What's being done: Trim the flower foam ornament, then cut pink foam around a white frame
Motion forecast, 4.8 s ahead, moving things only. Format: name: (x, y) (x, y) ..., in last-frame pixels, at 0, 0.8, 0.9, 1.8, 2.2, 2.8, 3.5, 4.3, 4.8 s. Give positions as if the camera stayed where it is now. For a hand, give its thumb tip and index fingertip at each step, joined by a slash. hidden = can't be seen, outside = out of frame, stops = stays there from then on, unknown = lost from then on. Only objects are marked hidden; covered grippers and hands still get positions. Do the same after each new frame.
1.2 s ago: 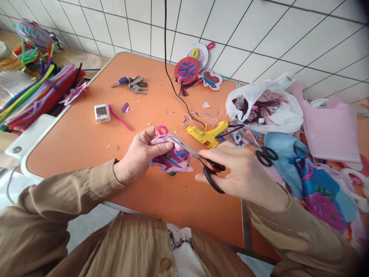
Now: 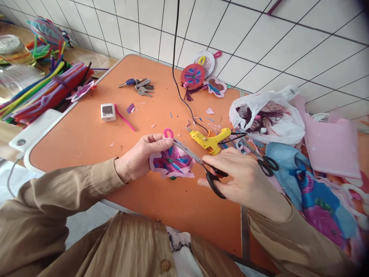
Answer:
pink and purple foam flower ornament: (172, 159) (165, 158) (165, 157) (163, 154) (162, 154) (162, 154) (167, 155) (169, 158) (169, 159)
black-handled scissors: (202, 163) (198, 166) (197, 164) (193, 160) (193, 160) (195, 161) (199, 161) (196, 162) (193, 162)
left hand: (181, 138)/(176, 150) (180, 132)/(169, 151) (181, 132)/(170, 152) (174, 130)/(164, 150) (173, 130)/(165, 140) (174, 129)/(164, 138) (174, 137)/(172, 136) (179, 150)/(176, 134) (179, 151)/(176, 137)
right hand: (197, 174)/(208, 174) (195, 174)/(203, 174) (195, 174)/(202, 174) (194, 167)/(198, 168) (195, 168)/(198, 168) (198, 167)/(197, 165) (198, 171)/(202, 169) (196, 174)/(201, 171) (189, 175)/(198, 175)

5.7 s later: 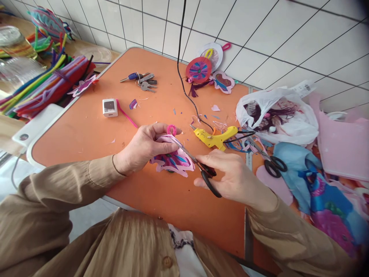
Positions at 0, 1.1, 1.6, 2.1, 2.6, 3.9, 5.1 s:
pink and purple foam flower ornament: (172, 157) (173, 157) (174, 157) (173, 156) (173, 156) (171, 159) (166, 164)
black-handled scissors: (197, 162) (200, 164) (200, 164) (201, 165) (202, 165) (207, 166) (208, 164)
left hand: (185, 149)/(179, 135) (186, 148)/(180, 134) (186, 148)/(179, 134) (187, 149)/(179, 134) (187, 151)/(179, 136) (186, 148)/(173, 144) (181, 152)/(168, 145)
right hand: (189, 177)/(198, 173) (190, 177)/(195, 174) (192, 179)/(192, 172) (193, 180)/(193, 172) (194, 180)/(208, 181) (199, 177)/(206, 177) (206, 174)/(216, 177)

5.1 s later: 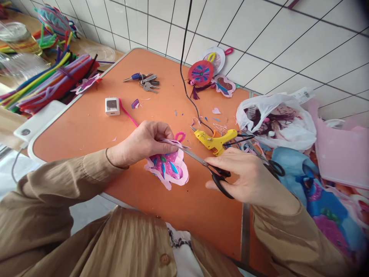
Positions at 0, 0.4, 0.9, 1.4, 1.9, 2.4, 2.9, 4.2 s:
pink and purple foam flower ornament: (167, 164) (169, 164) (170, 162) (166, 164) (168, 164) (171, 173) (178, 163) (176, 180)
black-handled scissors: (208, 165) (208, 165) (209, 166) (209, 163) (233, 140) (234, 141) hidden (222, 145)
left hand: (182, 152)/(169, 145) (181, 151)/(172, 148) (180, 149)/(172, 148) (179, 152)/(172, 150) (180, 150)/(171, 148) (187, 160)/(180, 158) (190, 153)/(179, 147) (188, 173)/(177, 168)
right hand: (205, 175)/(215, 178) (203, 175)/(216, 179) (202, 178)/(206, 175) (205, 170)/(210, 172) (208, 159)/(216, 145) (202, 154)/(213, 143) unknown

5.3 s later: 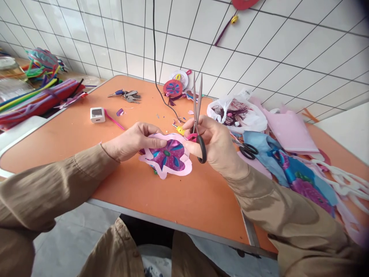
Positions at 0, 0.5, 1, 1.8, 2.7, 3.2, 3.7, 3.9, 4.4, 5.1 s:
pink and purple foam flower ornament: (168, 155) (166, 152) (164, 156) (159, 156) (157, 154) (157, 154) (157, 155) (157, 155) (157, 155) (154, 157)
black-handled scissors: (196, 125) (196, 124) (196, 134) (196, 150) (197, 148) (196, 148) (197, 149) (197, 149) (200, 150) (200, 152)
left hand: (173, 145)/(165, 147) (172, 140)/(161, 148) (171, 145)/(158, 151) (168, 146)/(155, 151) (164, 144)/(153, 146) (164, 144)/(153, 147) (165, 145)/(148, 147) (166, 145)/(148, 147) (164, 145)/(148, 147) (161, 146)/(147, 148)

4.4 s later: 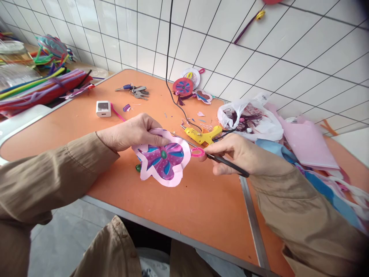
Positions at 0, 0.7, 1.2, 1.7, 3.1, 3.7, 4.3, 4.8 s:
pink and purple foam flower ornament: (164, 158) (160, 159) (159, 160) (159, 160) (163, 164) stops
black-handled scissors: (211, 156) (211, 159) (210, 160) (210, 160) (203, 163) (201, 164) (200, 164) (200, 161)
left hand: (172, 147)/(154, 148) (168, 148)/(154, 149) (168, 149)/(150, 146) (169, 151)/(150, 148) (172, 156)/(158, 150) (171, 158)/(173, 144) (170, 161)/(178, 140) (172, 158)/(177, 138)
right hand: (207, 173)/(205, 167) (208, 177)/(203, 168) (208, 178)/(203, 170) (207, 177)/(202, 169) (206, 182)/(200, 174) (204, 182)/(208, 173) (201, 180)/(210, 172) (204, 180)/(205, 172)

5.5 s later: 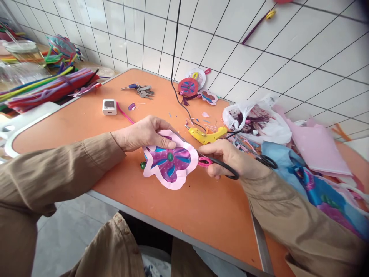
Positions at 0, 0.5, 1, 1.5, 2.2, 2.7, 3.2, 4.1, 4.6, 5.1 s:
pink and purple foam flower ornament: (171, 159) (171, 159) (172, 161) (174, 166) (178, 166) (178, 163) (175, 165) (175, 165) (176, 163) (175, 161)
black-handled scissors: (206, 157) (206, 156) (207, 157) (203, 136) (201, 138) (203, 146) (205, 156) (202, 155) (201, 153) (200, 151)
left hand: (181, 151)/(178, 142) (182, 149)/(174, 150) (185, 148)/(171, 153) (189, 150)/(165, 157) (189, 148)/(167, 157) (183, 145)/(170, 152) (183, 147)/(175, 153) (184, 146)/(176, 153) (185, 143)/(173, 152) (185, 141)/(172, 150)
right hand: (206, 174)/(195, 169) (210, 176)/(195, 168) (213, 173)/(194, 169) (197, 151)/(190, 150) (187, 155)/(188, 143) unknown

